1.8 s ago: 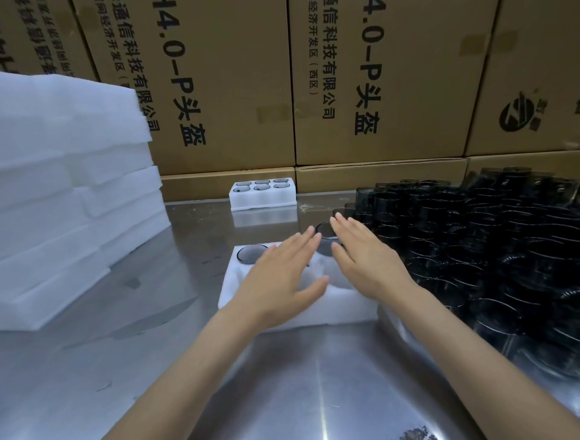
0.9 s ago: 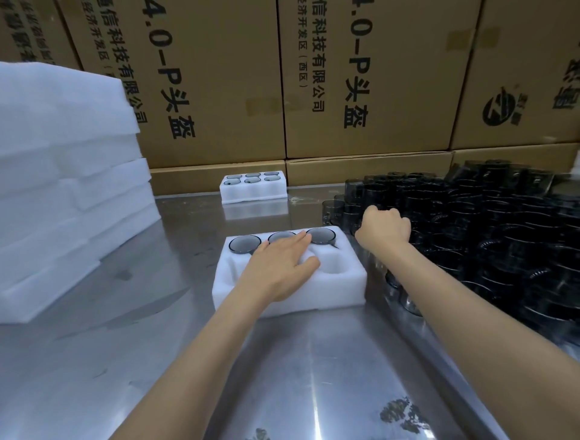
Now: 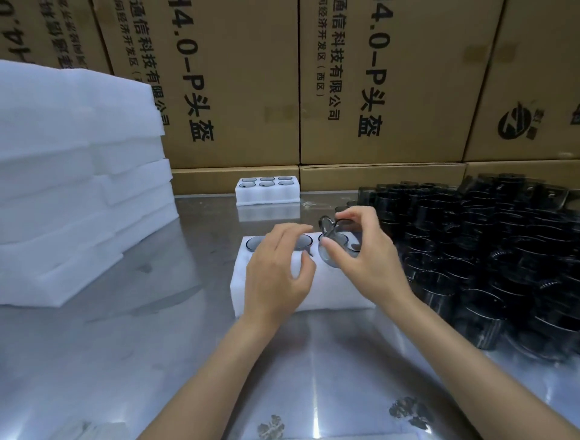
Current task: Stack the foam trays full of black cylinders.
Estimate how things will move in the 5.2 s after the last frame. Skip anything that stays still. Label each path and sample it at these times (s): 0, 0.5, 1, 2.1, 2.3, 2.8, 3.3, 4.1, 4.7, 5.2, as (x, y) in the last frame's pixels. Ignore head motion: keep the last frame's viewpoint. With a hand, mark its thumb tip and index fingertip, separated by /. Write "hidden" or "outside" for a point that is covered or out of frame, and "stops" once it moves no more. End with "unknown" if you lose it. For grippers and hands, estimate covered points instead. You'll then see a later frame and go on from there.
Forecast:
dark glass cup: (339, 242) (262, 254) (252, 257) (259, 267) stops
dark glass cup: (433, 294) (433, 294) (433, 294) (433, 294) (426, 293) (410, 290) (404, 261) (298, 256) (301, 266) (302, 264)
left hand: (305, 250)/(309, 226) (268, 272)/(254, 225) (260, 280)/(251, 233) (264, 299)/(258, 249) (273, 298)/(272, 259) (272, 302)/(274, 266) (271, 301)/(275, 267) (272, 300)/(278, 265) (291, 315)/(295, 266) (289, 315)/(298, 271)
right hand: (322, 240)/(339, 220) (240, 259)/(249, 229) (224, 263)/(241, 238) (317, 246)/(315, 236) (399, 273)/(403, 260) (390, 288)/(391, 267) (390, 251)/(401, 228) (273, 256)/(282, 231) (309, 263)/(301, 251) (394, 255)/(395, 256)

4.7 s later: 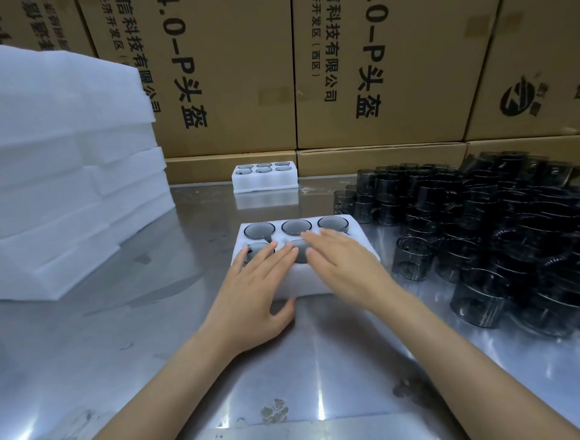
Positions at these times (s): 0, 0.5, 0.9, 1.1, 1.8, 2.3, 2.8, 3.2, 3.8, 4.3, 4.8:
white six-hole foam tray: (306, 257) (306, 257) (306, 257) (306, 257) (306, 257) (306, 257) (301, 251) (273, 203) (255, 141) (258, 154) (256, 154)
dark glass cup: (333, 223) (333, 223) (333, 223) (333, 223) (333, 223) (333, 223) (329, 219) (301, 182) (276, 129) (279, 143) (277, 144)
dark glass cup: (257, 251) (257, 251) (257, 251) (257, 251) (257, 251) (257, 251) (252, 247) (230, 194) (226, 135) (233, 144) (228, 144)
dark glass cup: (300, 250) (301, 249) (301, 249) (301, 249) (301, 249) (301, 249) (297, 245) (267, 196) (251, 136) (254, 146) (254, 146)
dark glass cup: (412, 259) (401, 255) (352, 222) (348, 229) (343, 245) (340, 246) (340, 243) (308, 201) (282, 138) (280, 146) (279, 148)
left hand: (291, 301)/(295, 251) (289, 300)/(297, 256) (289, 299)/(297, 255) (289, 299)/(298, 255) (335, 284)/(336, 233) (322, 302)/(325, 252) (261, 251)/(261, 248) (242, 215)/(238, 198) (271, 228)/(255, 209) (272, 229)/(257, 210) (271, 226)/(260, 207)
right hand: (309, 247)/(300, 236) (395, 237)/(396, 238) (361, 228)/(354, 223) (362, 237)/(353, 235) (344, 236)/(336, 212) (335, 251)/(331, 230) (347, 233)/(340, 249) (308, 206)/(306, 211) (284, 138)/(290, 150) (282, 163)/(295, 161) (288, 167)/(294, 175)

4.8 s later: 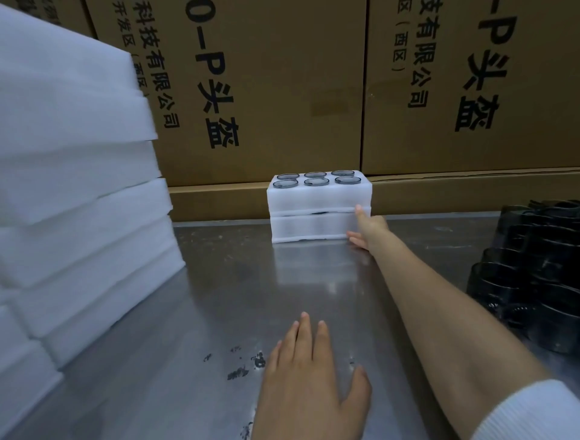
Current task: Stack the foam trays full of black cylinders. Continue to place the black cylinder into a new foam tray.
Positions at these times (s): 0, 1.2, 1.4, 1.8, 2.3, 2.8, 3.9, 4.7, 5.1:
left hand: (363, 359)/(327, 295) outside outside outside unknown
right hand: (356, 205)/(363, 216) outside outside outside outside outside outside outside outside

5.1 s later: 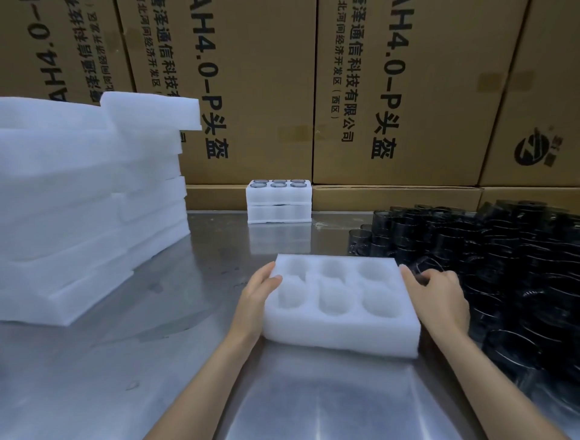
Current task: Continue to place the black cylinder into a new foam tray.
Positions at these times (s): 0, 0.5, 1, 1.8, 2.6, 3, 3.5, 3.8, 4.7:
dark glass cup: (424, 277) (321, 239) (293, 262) (294, 269) stops
dark glass cup: hidden hidden hidden hidden (411, 241) (393, 221) (341, 240) (342, 250) (330, 267)
left hand: (284, 279)/(280, 265) (278, 298)/(279, 264) (277, 298)/(276, 262) (284, 286)/(295, 262) (311, 301)/(313, 293) (312, 303)/(314, 293) (334, 336)/(328, 293) (333, 337)/(325, 310) (338, 333)/(325, 308)
right hand: (405, 264)/(413, 284) (330, 246)/(326, 251) (297, 263)/(301, 273) (302, 272)/(293, 258) (406, 241)/(406, 238) (401, 216)/(402, 217) (352, 214)/(350, 227) (337, 217)/(341, 240) (309, 251)/(329, 257)

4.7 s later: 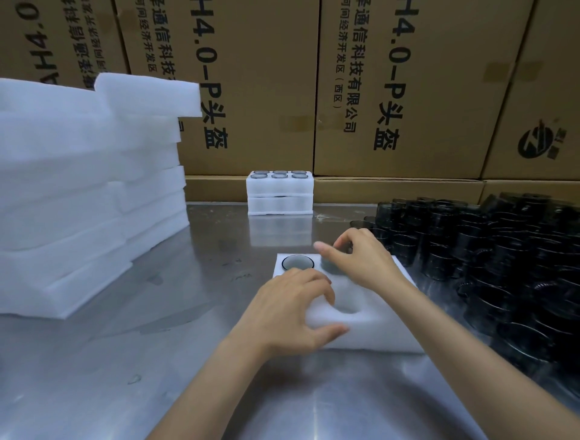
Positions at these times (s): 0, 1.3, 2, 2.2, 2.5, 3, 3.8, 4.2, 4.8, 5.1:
dark glass cup: hidden (453, 256) (395, 255) (383, 257) (378, 258) (383, 259) (387, 265) (381, 267) stops
dark glass cup: hidden hidden hidden hidden hidden hidden hidden hidden (487, 259) (453, 239)
left hand: (347, 326)/(332, 301) (335, 287)/(337, 269) (336, 288)/(337, 270) (337, 289)/(339, 269) (335, 289)/(337, 270) (333, 287)/(337, 270) (386, 285)/(387, 242) (390, 289)/(385, 261) (285, 266)/(301, 269) (282, 263)/(296, 258)
right hand: (315, 242)/(334, 249) (434, 248)/(453, 236) (384, 218)/(383, 222) (366, 228)/(363, 234) (360, 258)/(351, 233) (363, 258)/(364, 232) (389, 268)/(379, 239) (378, 269)/(366, 258) (461, 266)/(483, 245) (454, 244)/(455, 210)

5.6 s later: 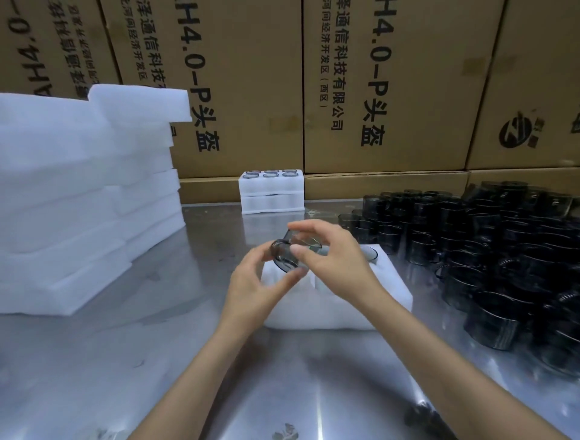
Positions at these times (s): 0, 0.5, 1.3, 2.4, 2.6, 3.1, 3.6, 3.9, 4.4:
dark glass cup: (295, 250) (283, 267) (284, 281) stops
dark glass cup: hidden hidden hidden hidden (440, 274) (361, 241) (329, 275) (328, 278) (329, 282)
left hand: (305, 269)/(291, 249) (255, 243)/(268, 238) (270, 285)/(285, 271) (289, 308)/(284, 294) (293, 308)/(282, 295) (291, 307)/(282, 295) (292, 307)/(282, 295) (292, 304)/(284, 289) (320, 309)/(320, 285)
right hand: (292, 246)/(285, 221) (266, 281)/(280, 241) (278, 286)/(279, 263) (414, 258)/(407, 237) (405, 268)/(429, 259) (356, 245)/(352, 217) (331, 282)/(312, 267) (328, 282)/(311, 267) (319, 292)/(315, 260)

